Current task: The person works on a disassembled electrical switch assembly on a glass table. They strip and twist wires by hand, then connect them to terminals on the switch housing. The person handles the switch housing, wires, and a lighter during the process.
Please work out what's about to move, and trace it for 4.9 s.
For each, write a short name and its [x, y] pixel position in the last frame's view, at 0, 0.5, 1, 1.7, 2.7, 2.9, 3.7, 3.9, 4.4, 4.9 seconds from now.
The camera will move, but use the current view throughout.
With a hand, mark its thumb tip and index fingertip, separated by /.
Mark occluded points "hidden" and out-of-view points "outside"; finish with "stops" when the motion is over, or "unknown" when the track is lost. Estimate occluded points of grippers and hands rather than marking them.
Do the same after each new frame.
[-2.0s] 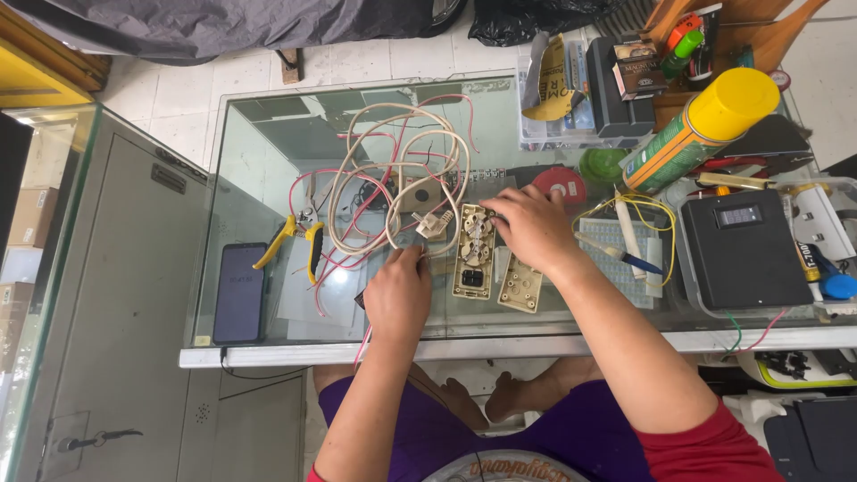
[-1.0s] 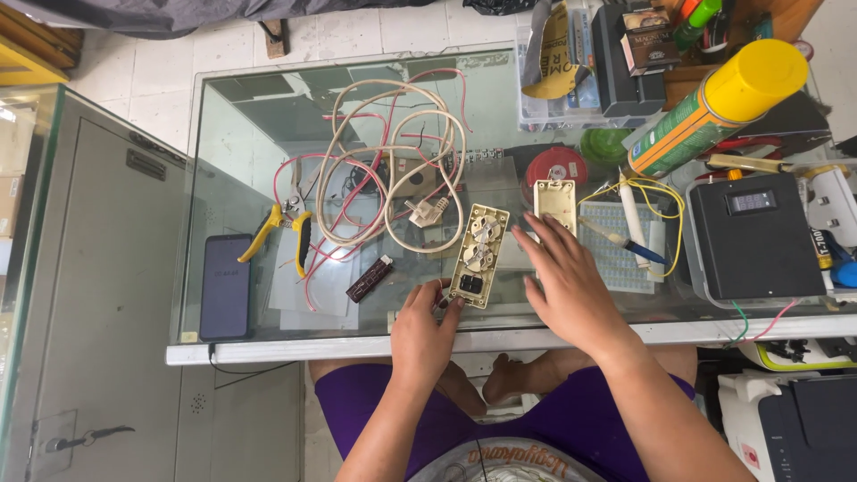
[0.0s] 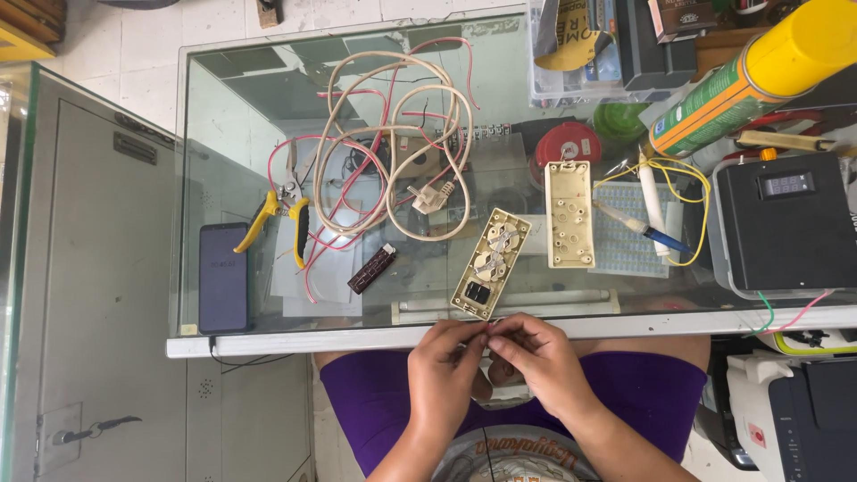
short red and white wires: [489, 328] [486, 345] [472, 324] [471, 315] [470, 311] [461, 290] [490, 316] [487, 321] [502, 350] [498, 341]
left hand: [483, 338]/[487, 328] [478, 348]/[476, 347] [452, 310]/[454, 303] [460, 311]/[467, 314] [462, 312]/[464, 303] [457, 301]/[456, 292] [474, 326]/[471, 326] [484, 329]/[475, 331] [480, 342]/[482, 321] [489, 348]/[486, 339]
right hand: [490, 342]/[487, 338] [499, 344]/[498, 343] [497, 320]/[496, 316] [485, 322]/[488, 320] [487, 340]/[486, 337] [510, 292]/[501, 292] [495, 323]/[485, 305] [492, 325]/[490, 317] [510, 336]/[493, 335] [503, 347]/[500, 339]

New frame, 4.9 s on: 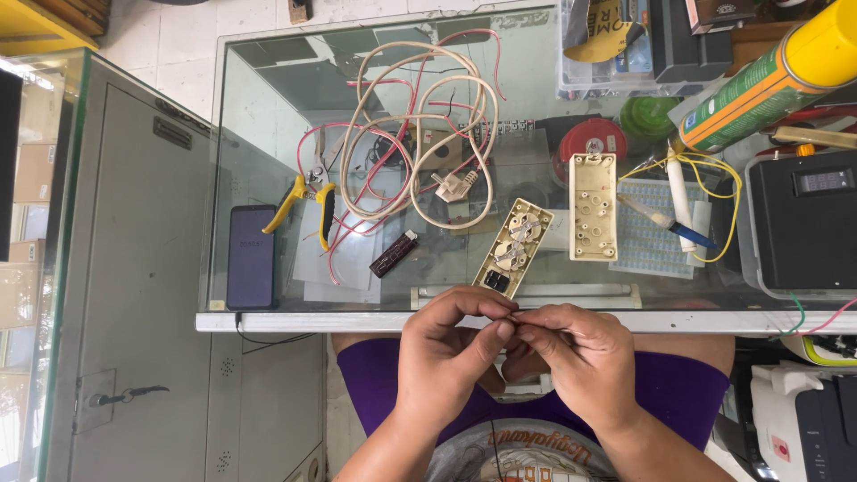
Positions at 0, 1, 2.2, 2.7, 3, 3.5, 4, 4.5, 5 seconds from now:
short red and white wires: [517, 321] [525, 321] [505, 360] [514, 337] [518, 339] [515, 337] [516, 332] [514, 332] [517, 341]
left hand: [508, 325]/[505, 318] [491, 316]/[504, 305] [492, 347]/[495, 354] [476, 326]/[480, 309] [506, 335]/[514, 317] [504, 348]/[505, 332] [507, 334]/[514, 316] [504, 332]/[505, 333] [493, 333]/[517, 323]
right hand: [521, 329]/[518, 322] [527, 318]/[516, 318] [502, 359]/[493, 363] [514, 337]/[503, 338] [521, 332]/[514, 336] [522, 327]/[512, 330] [522, 333]/[517, 337] [524, 325]/[517, 326] [520, 331]/[521, 346]

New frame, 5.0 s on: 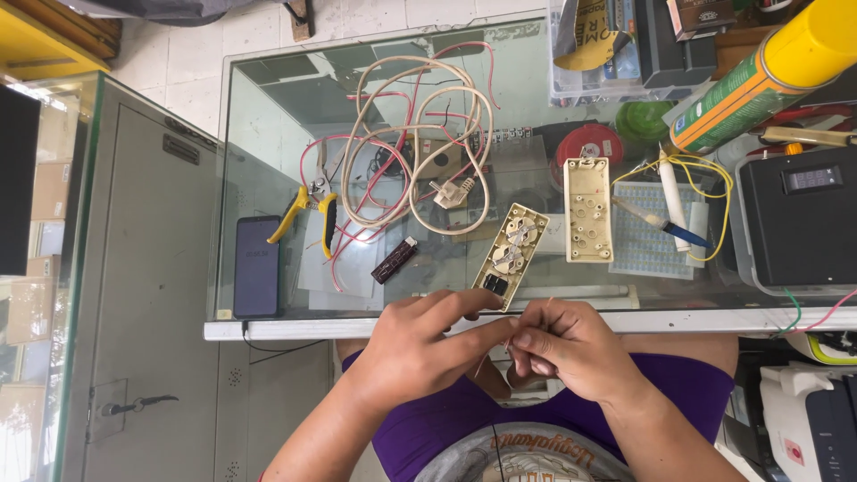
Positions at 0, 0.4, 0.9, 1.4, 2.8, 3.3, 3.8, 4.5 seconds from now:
left hand: [488, 333]/[510, 323] [495, 338]/[501, 331] [518, 383]/[511, 347] [507, 354]/[506, 341] [504, 341]/[504, 356] [525, 376]/[512, 344] [509, 342]/[504, 339] [512, 345]/[508, 354]
right hand: [516, 333]/[518, 348] [517, 349]/[511, 350] [523, 350]/[526, 365] [523, 356]/[522, 360] [522, 353]/[520, 346] [529, 350]/[524, 347] [522, 349]/[523, 344] [528, 345]/[531, 345]

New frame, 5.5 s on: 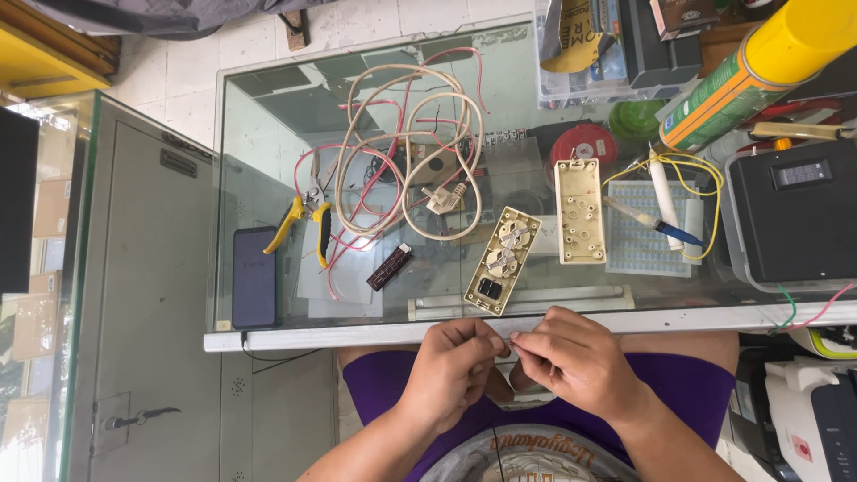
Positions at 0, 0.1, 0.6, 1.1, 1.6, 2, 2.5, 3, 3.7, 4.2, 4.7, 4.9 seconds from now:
left hand: [500, 339]/[494, 355] [496, 335]/[507, 345] [521, 383]/[512, 341] [492, 339]/[498, 327] [519, 370]/[512, 339] [500, 336]/[501, 349] [512, 357]/[501, 330] [482, 333]/[490, 313] [502, 331]/[496, 351] [497, 343]/[509, 328] [502, 330]/[498, 348] [473, 325]/[482, 298]

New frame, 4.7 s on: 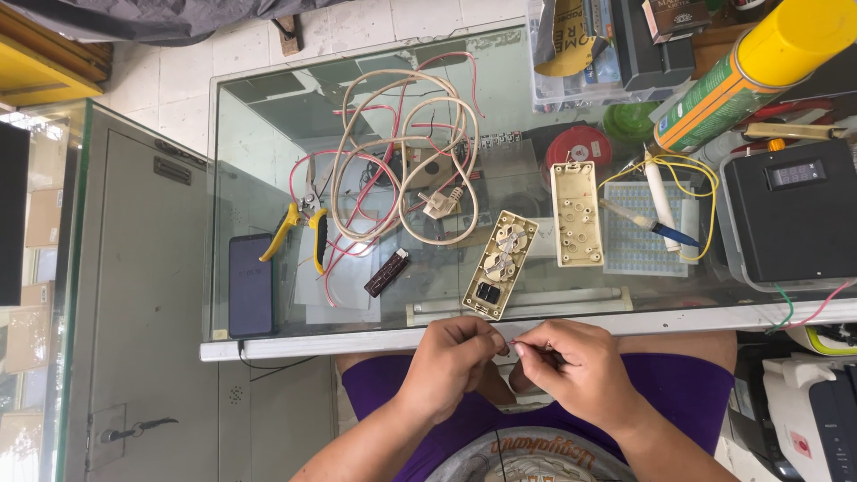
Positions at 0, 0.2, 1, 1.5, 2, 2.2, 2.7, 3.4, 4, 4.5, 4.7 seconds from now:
short red and white wires: [513, 345] [515, 337] [509, 340] [522, 344] [515, 344] [510, 340] [517, 323] [527, 344] stops
left hand: [500, 336]/[497, 355] [471, 331]/[479, 304] [494, 331]/[498, 356] [522, 369]/[513, 338] [506, 356]/[502, 330] [498, 333]/[493, 336] [470, 303]/[486, 293] [518, 329]/[520, 318] [520, 323]/[524, 328] [516, 329]/[520, 323] [515, 333]/[520, 321]
right hand: [518, 348]/[520, 353] [517, 336]/[520, 348] [515, 343]/[514, 351] [526, 338]/[533, 352] [518, 345]/[522, 355] [514, 345]/[509, 350] [523, 326]/[485, 323] [532, 346]/[529, 370] [536, 342]/[522, 363] [537, 327]/[530, 353] [535, 324]/[530, 353]

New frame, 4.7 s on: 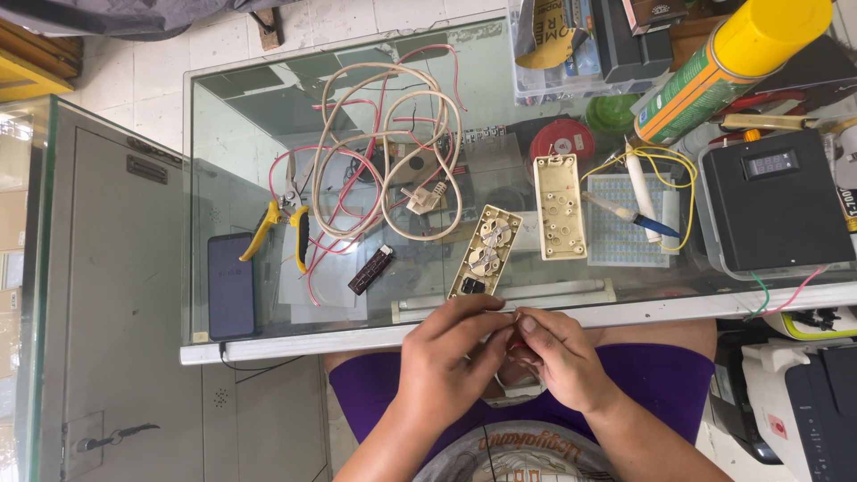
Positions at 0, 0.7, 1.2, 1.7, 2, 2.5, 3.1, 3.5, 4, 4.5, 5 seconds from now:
short red and white wires: [517, 337] [521, 370] [519, 357] [525, 364] [509, 350] [525, 373] [505, 365] [511, 360] [518, 373] [518, 364] [521, 371]
left hand: [504, 331]/[508, 319] [513, 357]/[521, 359] [479, 313]/[495, 302] [500, 354]/[509, 342] [495, 336]/[486, 343] [490, 355]/[491, 333] [495, 359]/[492, 367] [478, 341]/[473, 340] [498, 362]/[503, 350] [478, 330]/[484, 331] [502, 356]/[504, 348]
right hand: [524, 321]/[519, 350] [520, 377]/[537, 413] [519, 349]/[510, 383] [519, 357]/[520, 391] [506, 345]/[503, 346] [522, 359]/[513, 371] [513, 364]/[518, 364] [515, 355]/[509, 351] [519, 364]/[509, 366] [519, 351]/[513, 350] [520, 357]/[504, 359]

